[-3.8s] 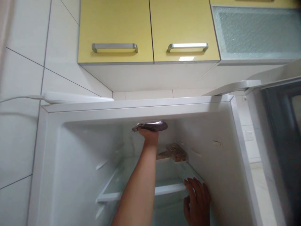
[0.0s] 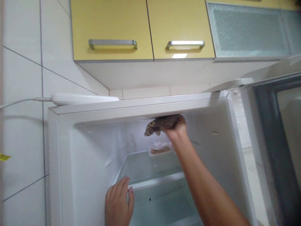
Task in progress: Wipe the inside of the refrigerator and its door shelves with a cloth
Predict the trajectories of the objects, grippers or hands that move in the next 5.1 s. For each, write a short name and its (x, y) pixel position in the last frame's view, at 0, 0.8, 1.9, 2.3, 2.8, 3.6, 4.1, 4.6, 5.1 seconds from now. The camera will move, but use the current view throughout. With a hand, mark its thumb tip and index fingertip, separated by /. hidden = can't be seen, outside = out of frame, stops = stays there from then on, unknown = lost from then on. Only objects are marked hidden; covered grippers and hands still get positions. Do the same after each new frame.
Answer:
brown patterned cloth: (164, 124) (165, 120) (186, 121) (175, 126) (187, 121) (194, 134) (177, 125) (183, 134) (201, 153)
right hand: (178, 112)/(171, 107) (175, 115)/(168, 111) (181, 119)/(193, 116) (172, 140)/(168, 132) (177, 129)/(176, 124) (188, 144)/(186, 140) (174, 132)/(172, 131) (178, 140)/(177, 139) (193, 159)/(191, 155)

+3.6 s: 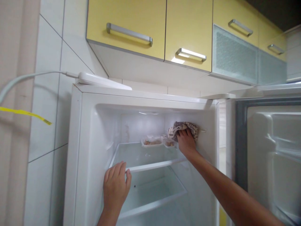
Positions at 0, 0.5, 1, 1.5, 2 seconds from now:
brown patterned cloth: (184, 131) (169, 123) (174, 130) (188, 146) (188, 150)
right hand: (179, 138)/(177, 135) (166, 128)/(164, 127) (170, 135)/(168, 134) (182, 150)/(179, 148) (181, 157)/(178, 153)

